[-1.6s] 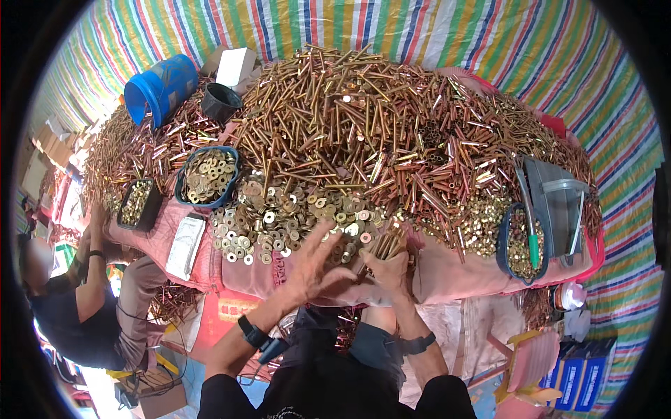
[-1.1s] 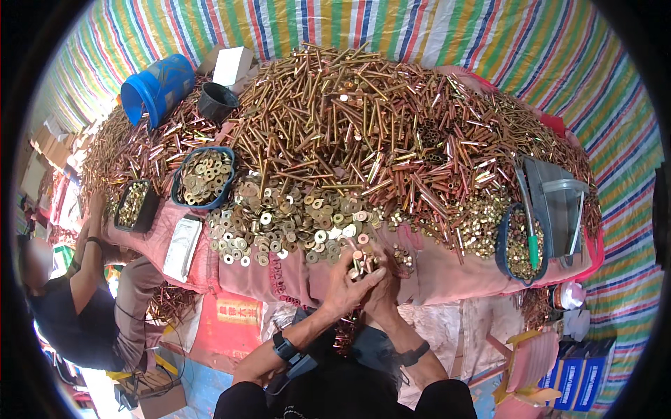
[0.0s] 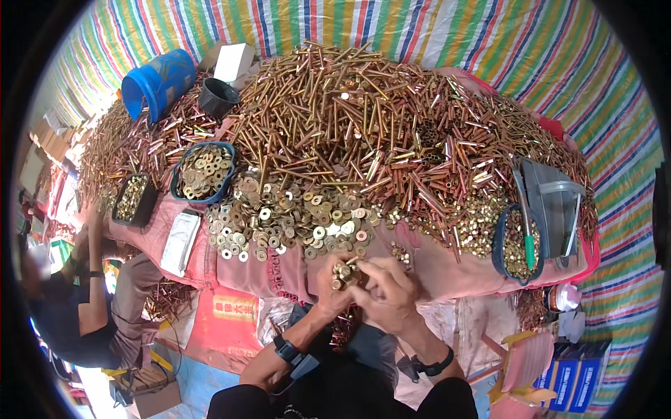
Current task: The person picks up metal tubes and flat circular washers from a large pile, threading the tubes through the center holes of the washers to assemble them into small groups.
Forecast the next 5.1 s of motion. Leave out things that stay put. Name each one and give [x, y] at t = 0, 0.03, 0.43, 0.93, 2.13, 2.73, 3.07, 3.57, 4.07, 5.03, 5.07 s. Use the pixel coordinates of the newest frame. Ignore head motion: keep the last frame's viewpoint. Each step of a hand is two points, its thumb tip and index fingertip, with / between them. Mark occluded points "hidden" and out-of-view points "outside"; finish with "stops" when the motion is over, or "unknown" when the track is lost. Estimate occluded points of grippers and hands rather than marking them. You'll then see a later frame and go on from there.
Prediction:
bunch of brass-coloured bolts: [345, 274] [346, 275] [346, 279] [337, 265] [339, 264] [329, 269] [334, 272] [344, 273] stops
left hand: [359, 274]/[351, 260] [362, 278]/[352, 262] [360, 277]/[358, 265] [358, 263]/[349, 257] [356, 261]/[350, 254] [346, 267]/[337, 256] [348, 276]/[345, 264] [356, 275]/[355, 265] stops
right hand: [357, 288]/[360, 266] [350, 292]/[354, 269] [359, 270]/[356, 257] [373, 254]/[370, 255] [391, 240]/[391, 237] [365, 253]/[369, 249] [362, 253]/[367, 250] [366, 255]/[368, 254] [402, 212]/[405, 200] [375, 253]/[383, 247] [374, 252]/[383, 246]

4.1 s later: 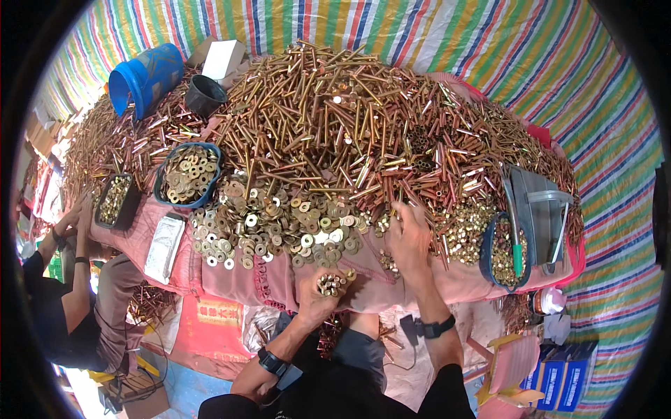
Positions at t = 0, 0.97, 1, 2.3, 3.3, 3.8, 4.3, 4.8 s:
bunch of brass-coloured bolts: [330, 285] [334, 284] [333, 285] [335, 283] [341, 285] [341, 285] [338, 279] [343, 277]
left hand: [341, 289]/[344, 276] [343, 288]/[343, 277] [344, 288]/[344, 277] [344, 289]/[346, 277] [342, 291]/[351, 280] [352, 290]/[351, 279] [357, 288]/[354, 279] [361, 288]/[355, 280]
right hand: [391, 220]/[394, 208] [365, 263]/[373, 257] [364, 262]/[373, 256] [378, 254]/[383, 245] [363, 277]/[361, 272] [365, 279]/[368, 269] [361, 284]/[360, 272] [363, 285]/[366, 276]

